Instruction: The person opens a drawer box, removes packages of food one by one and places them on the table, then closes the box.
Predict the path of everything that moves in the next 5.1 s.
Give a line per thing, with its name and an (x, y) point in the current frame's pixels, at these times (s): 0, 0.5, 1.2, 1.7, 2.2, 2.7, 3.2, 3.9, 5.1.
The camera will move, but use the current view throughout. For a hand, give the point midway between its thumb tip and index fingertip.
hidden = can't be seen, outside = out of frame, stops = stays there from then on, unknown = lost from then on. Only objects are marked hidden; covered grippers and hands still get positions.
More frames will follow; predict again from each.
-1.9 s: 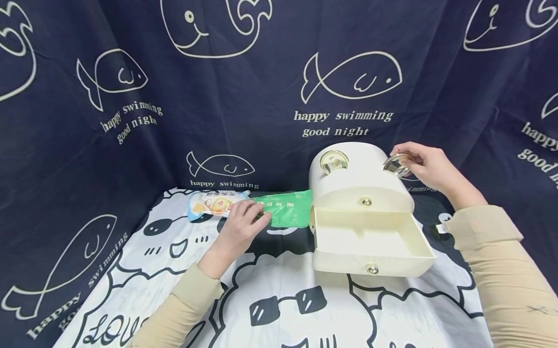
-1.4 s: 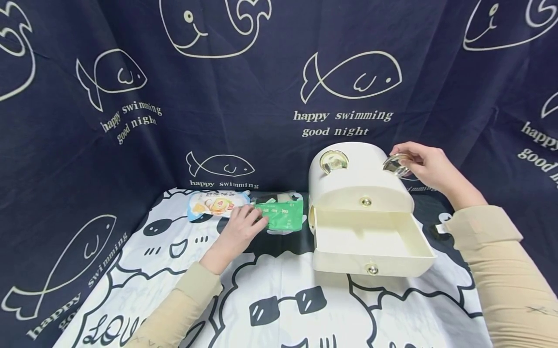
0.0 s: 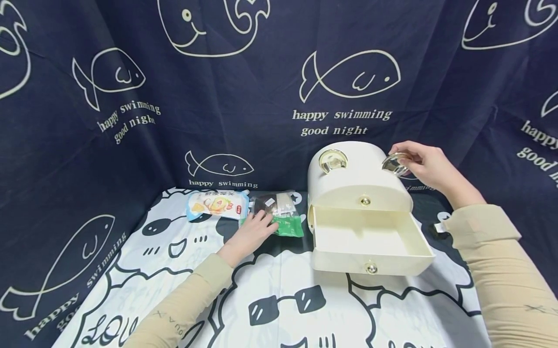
plain green food packet: (273, 225) (271, 233) (270, 237) stops
left hand: (277, 230) (276, 236) (277, 244) (275, 246) (273, 247) (274, 241) (284, 237) (325, 246) (383, 278)

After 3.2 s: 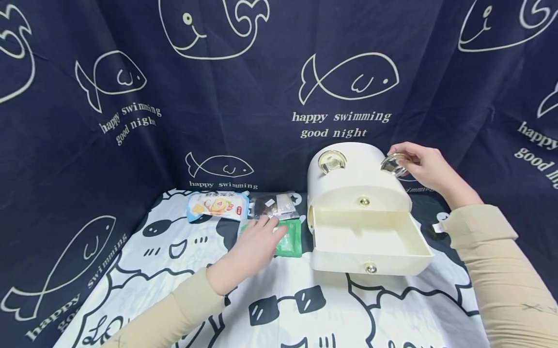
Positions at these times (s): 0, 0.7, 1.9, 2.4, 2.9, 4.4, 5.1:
white rectangular drawer with gold knob: (369, 243) (369, 243) (369, 243) (369, 242) (369, 242) (364, 231) (363, 226)
left hand: (284, 238) (325, 246) (382, 278) (382, 278) (382, 278) (376, 253) (374, 243)

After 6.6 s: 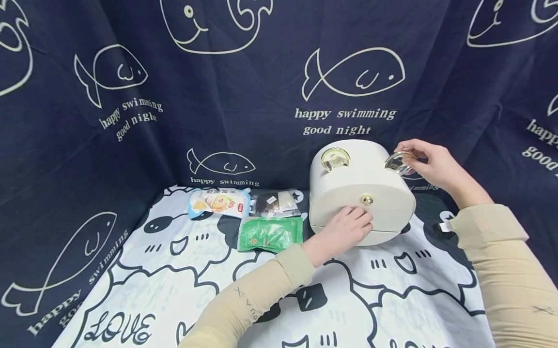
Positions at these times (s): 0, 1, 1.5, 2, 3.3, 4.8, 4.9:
white curved-bottom drawer with gold knob: (375, 238) (375, 238) (375, 238) (375, 238) (359, 237) stops
left hand: (373, 228) (369, 241) (367, 249) (366, 250) (366, 248) (367, 252) (367, 253)

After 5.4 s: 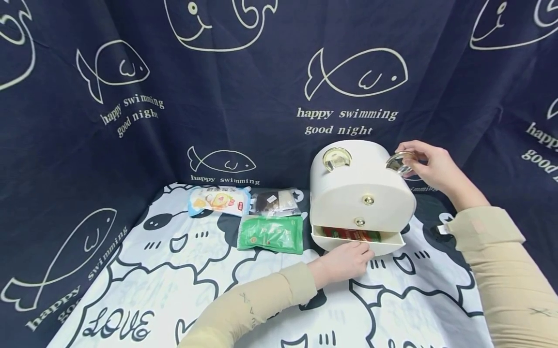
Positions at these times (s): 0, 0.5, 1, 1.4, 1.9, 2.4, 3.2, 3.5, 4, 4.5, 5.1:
white curved-bottom drawer with gold knob: (359, 243) (361, 248) (364, 254) (364, 258) stops
green and red food packet: (351, 234) (351, 234) (351, 234) (351, 234) (351, 234) (351, 234) (351, 234) (351, 234) (351, 234) (363, 254) (363, 253)
left hand: (368, 261) (372, 272) (375, 288) (377, 294) (379, 296) (378, 301) (377, 270) (373, 258) (364, 259) (360, 264) (362, 265)

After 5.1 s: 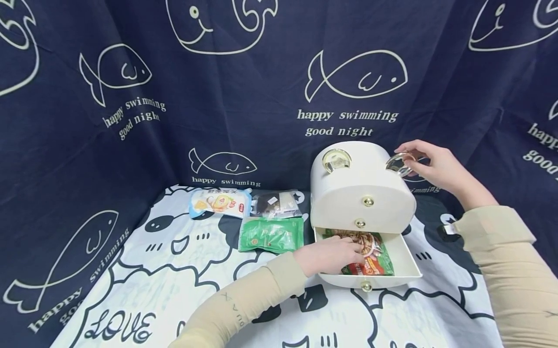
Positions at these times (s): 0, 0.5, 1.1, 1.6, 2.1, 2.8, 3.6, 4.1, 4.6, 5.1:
green and red food packet: (361, 252) (360, 252) (360, 251) (357, 249) (357, 249) (356, 251) (354, 250) (355, 250) (353, 246) (335, 236)
left hand: (363, 268) (364, 268) (368, 263) (375, 266) (376, 262) (378, 258) (378, 258) (377, 258) (372, 252) (350, 242)

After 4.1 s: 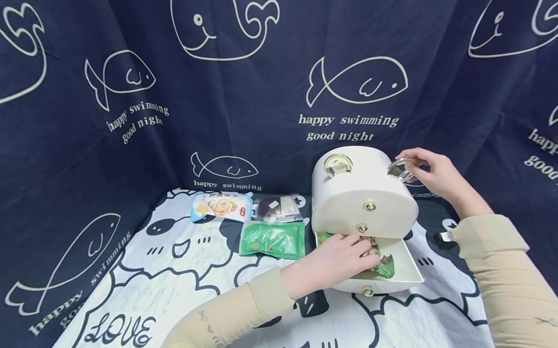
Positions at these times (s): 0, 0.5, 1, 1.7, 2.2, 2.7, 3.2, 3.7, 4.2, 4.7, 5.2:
green and red food packet: (357, 254) (354, 251) (337, 240) (320, 233) (296, 227) (273, 221) (252, 218) (229, 219) (215, 224) (212, 228) (211, 231)
left hand: (378, 262) (374, 257) (352, 247) (327, 236) (305, 233) (283, 230) (261, 230) (239, 230) (221, 234) stops

